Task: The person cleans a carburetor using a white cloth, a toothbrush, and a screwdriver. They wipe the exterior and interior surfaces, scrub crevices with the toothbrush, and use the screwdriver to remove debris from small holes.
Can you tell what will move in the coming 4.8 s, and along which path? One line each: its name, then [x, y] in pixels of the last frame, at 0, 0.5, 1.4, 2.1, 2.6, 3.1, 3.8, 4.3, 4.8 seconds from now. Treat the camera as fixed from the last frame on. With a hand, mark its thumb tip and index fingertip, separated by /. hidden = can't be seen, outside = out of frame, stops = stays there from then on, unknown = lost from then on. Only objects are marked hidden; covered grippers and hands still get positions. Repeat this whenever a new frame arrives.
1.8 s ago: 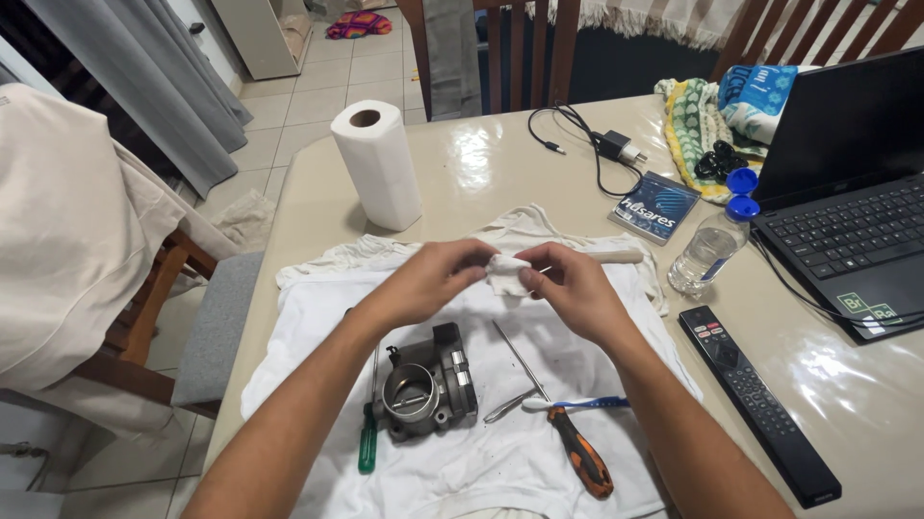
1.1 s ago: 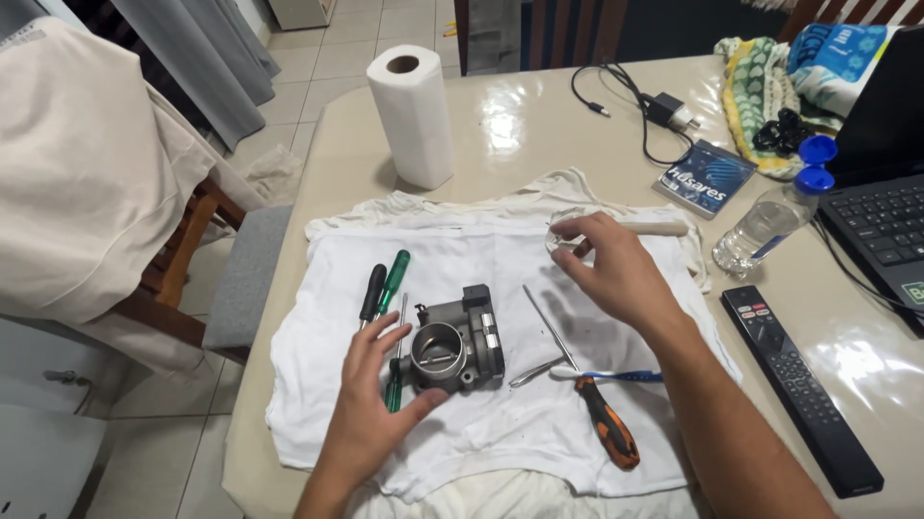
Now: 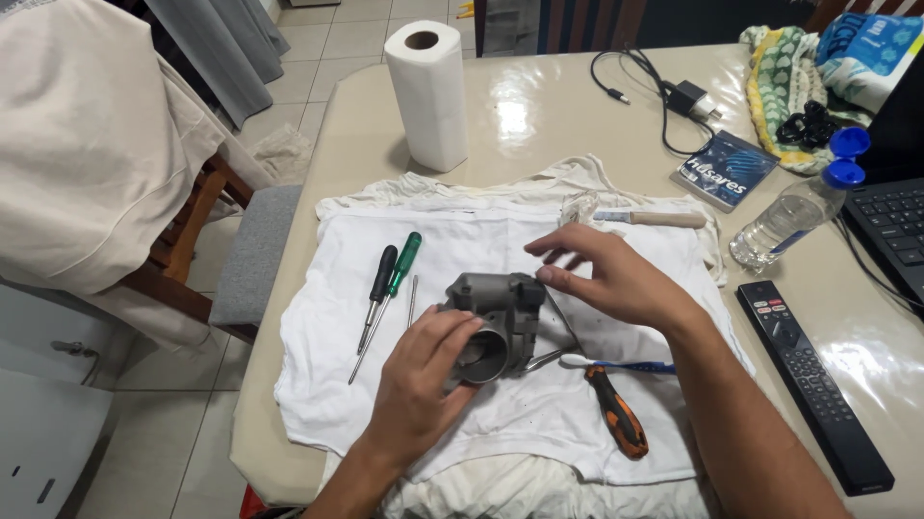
metal throttle body (carburetor): [492, 326] [510, 324] [499, 310] [499, 315] [510, 318] [458, 295] [471, 306] stops
left hand: [486, 375]/[476, 321] [499, 366]/[507, 330] [490, 366]/[499, 361] [501, 367]/[507, 361] [488, 364]/[499, 358] [438, 328]/[416, 284] [420, 334]/[422, 288] [425, 338]/[429, 291] [450, 344]/[428, 293]
right hand: [539, 274]/[527, 254] [524, 314]/[504, 257] [531, 344]/[507, 260] [538, 292]/[534, 285] [595, 231]/[591, 245] [588, 259]/[582, 245] [552, 293]/[543, 280] [540, 298]/[535, 282] [538, 309]/[518, 265]

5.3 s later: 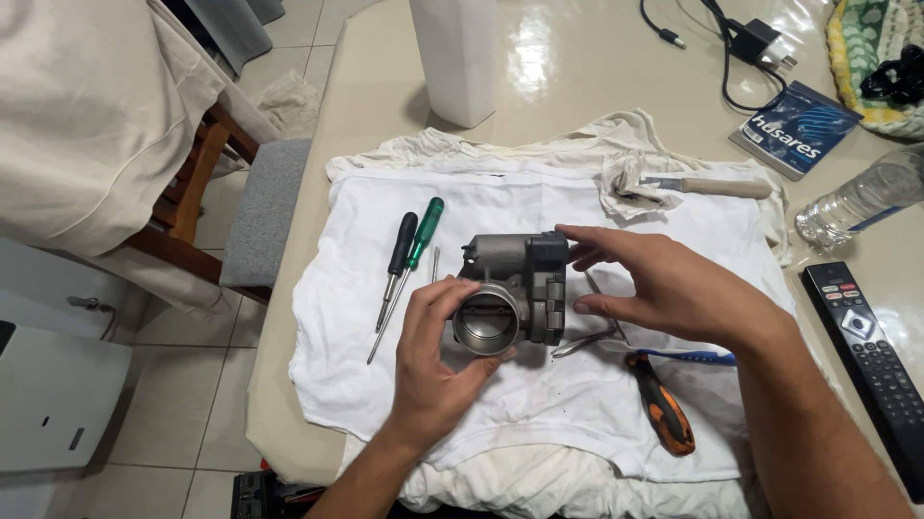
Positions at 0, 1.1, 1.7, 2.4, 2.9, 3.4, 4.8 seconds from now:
metal throttle body (carburetor): [510, 291] [496, 285] [485, 291] stops
blue and white toothbrush: [680, 355] [680, 355] [680, 332] [629, 317] stops
metal tweezers: [583, 343] [583, 343] [583, 343] [591, 331] [381, 234] [387, 256] [386, 264]
long green screwdriver: [413, 259] [413, 259] [413, 259] [413, 259] [413, 259] [410, 257] [345, 254]
black-handled screwdriver: [397, 264] [397, 264] [397, 264] [397, 264] [397, 264] [395, 261] [362, 256]
left hand: [513, 349]/[474, 284] [502, 326]/[464, 263] [542, 363]/[531, 342] [551, 366]/[575, 346] [376, 254]/[378, 244] [402, 293]/[379, 285] [460, 323]/[430, 274]
right hand: [582, 312]/[557, 229] [639, 277]/[625, 231] [686, 349]/[667, 329] [615, 342]/[624, 288] [620, 335]/[623, 290] stops

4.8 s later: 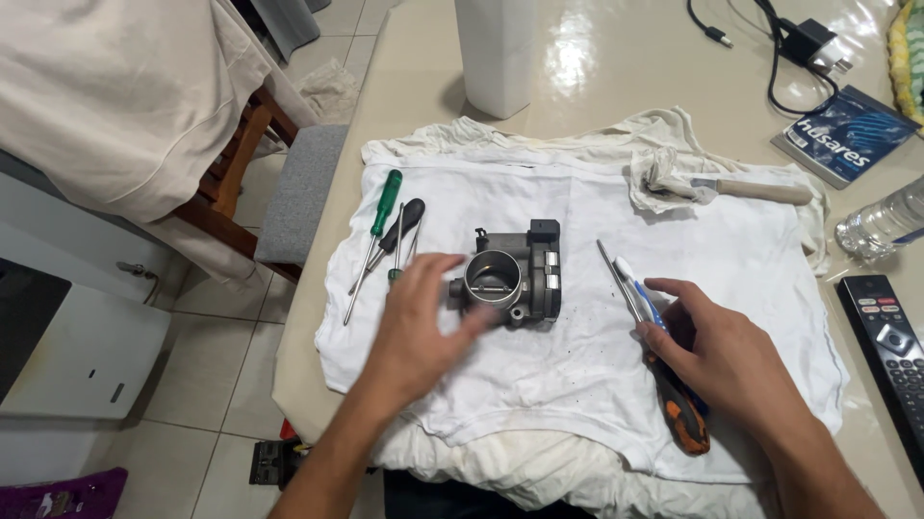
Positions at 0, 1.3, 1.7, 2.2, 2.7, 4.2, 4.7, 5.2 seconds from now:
metal throttle body (carburetor): [510, 277] [553, 325] [546, 314] [542, 302] [546, 303] [519, 330] stops
left hand: [485, 306]/[459, 258] [583, 373]/[585, 363] [559, 346]/[574, 332] [547, 333]/[569, 317] [581, 366]/[570, 309] [537, 380]/[538, 343] [541, 383]/[538, 345] [540, 374]/[524, 338]
right hand: [642, 331]/[648, 289] [639, 335]/[637, 295] [648, 329]/[642, 296] [648, 329]/[644, 296] [654, 330]/[649, 295] [411, 229]/[396, 224] [468, 198]/[440, 193] [689, 407]/[649, 407]

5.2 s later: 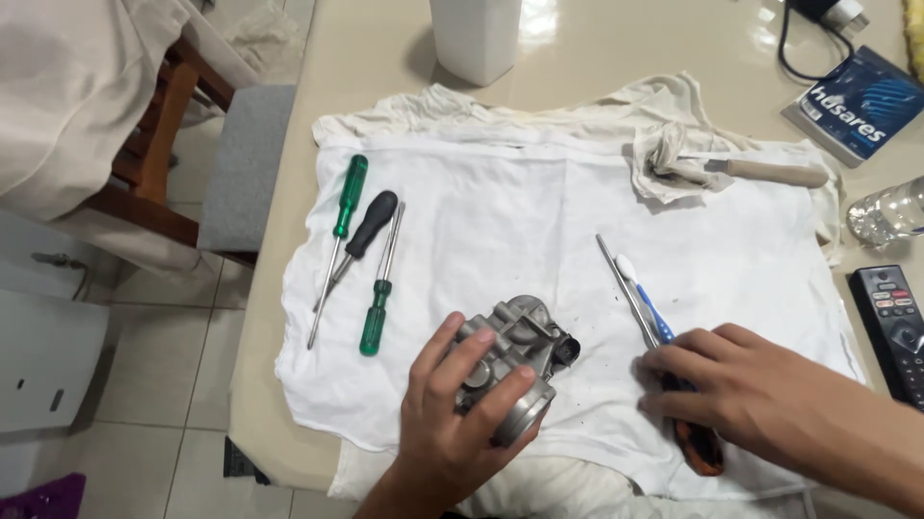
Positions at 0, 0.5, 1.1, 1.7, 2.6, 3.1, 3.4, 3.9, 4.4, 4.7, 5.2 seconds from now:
metal throttle body (carburetor): [517, 365] [525, 373] [526, 375] [528, 373] [535, 375] stops
orange and black screwdriver: [674, 382] [742, 356] [783, 449] [710, 402] [697, 401] [687, 433] [686, 431] [691, 423] [694, 426] [711, 425] [707, 423]
left hand: [541, 403]/[526, 372] [550, 397]/[546, 390] [557, 405]/[553, 396] [560, 422]/[559, 411] [561, 429]/[568, 419] stops
right hand: [696, 417]/[652, 415] [779, 404]/[736, 350] [786, 441]/[755, 434] [749, 435]/[732, 388] [737, 414]/[732, 432] [714, 477]/[777, 471] [710, 458]/[751, 473] [691, 440]/[765, 462] [697, 439]/[756, 467] [719, 444]/[783, 452] [716, 442]/[777, 434]

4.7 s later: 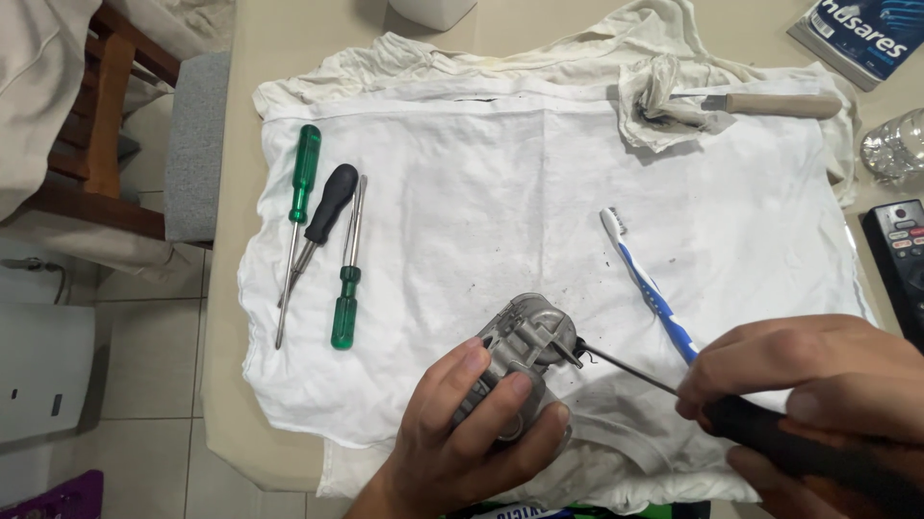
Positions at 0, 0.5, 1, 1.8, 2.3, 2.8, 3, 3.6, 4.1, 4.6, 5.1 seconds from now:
metal throttle body (carburetor): [521, 360] [521, 362] [522, 362] [521, 363] [525, 363] [524, 365] [524, 364] [527, 365] [519, 361] [517, 358] [586, 383]
orange and black screwdriver: [719, 414] [715, 415] [694, 423] [682, 413] [674, 414] [683, 414] [686, 425] [685, 455] [900, 413] [873, 422] outside
left hand: [555, 414]/[560, 409] [555, 414]/[562, 411] [554, 415]/[563, 413] [559, 417]/[564, 415] [566, 426]/[568, 419] [567, 420]/[568, 419] [566, 421]/[569, 420] [561, 420]/[568, 422] [548, 392]/[551, 395] [536, 402]/[545, 370] [525, 320]/[530, 358]
right hand: [729, 439]/[804, 442] [726, 439]/[798, 427] [694, 447]/[781, 455] [679, 438]/[758, 429] [680, 454]/[717, 405] [665, 436]/[737, 436] [667, 440]/[712, 442] [681, 477]/[687, 428] [917, 358]/outside outside outside

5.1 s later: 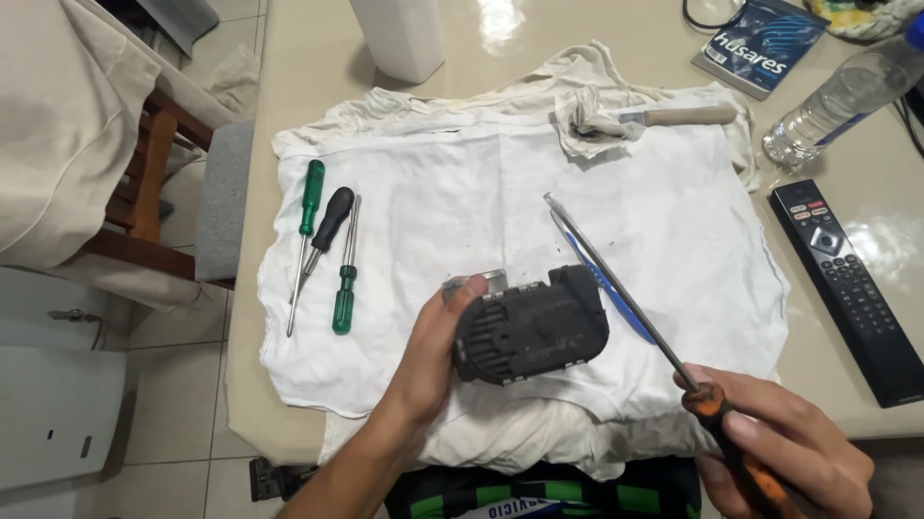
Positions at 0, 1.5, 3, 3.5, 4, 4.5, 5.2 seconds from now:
metal throttle body (carburetor): [528, 326] [499, 301] [507, 297] [510, 298] [510, 301] [475, 292] [443, 272]
orange and black screwdriver: [707, 405] [658, 357] [629, 352] [635, 355] [639, 356] [689, 294] [650, 265]
left hand: [475, 278]/[484, 312] [456, 275]/[491, 285] [460, 265]/[487, 278] [461, 261]/[492, 276] [459, 260]/[500, 276] [468, 290]/[437, 254] [390, 257]/[397, 242]
right hand: [701, 454]/[715, 409] [660, 412]/[688, 360] [631, 414]/[638, 362] [632, 413]/[640, 365] [636, 410]/[642, 367] [688, 355]/[698, 289] [657, 328]/[650, 274]

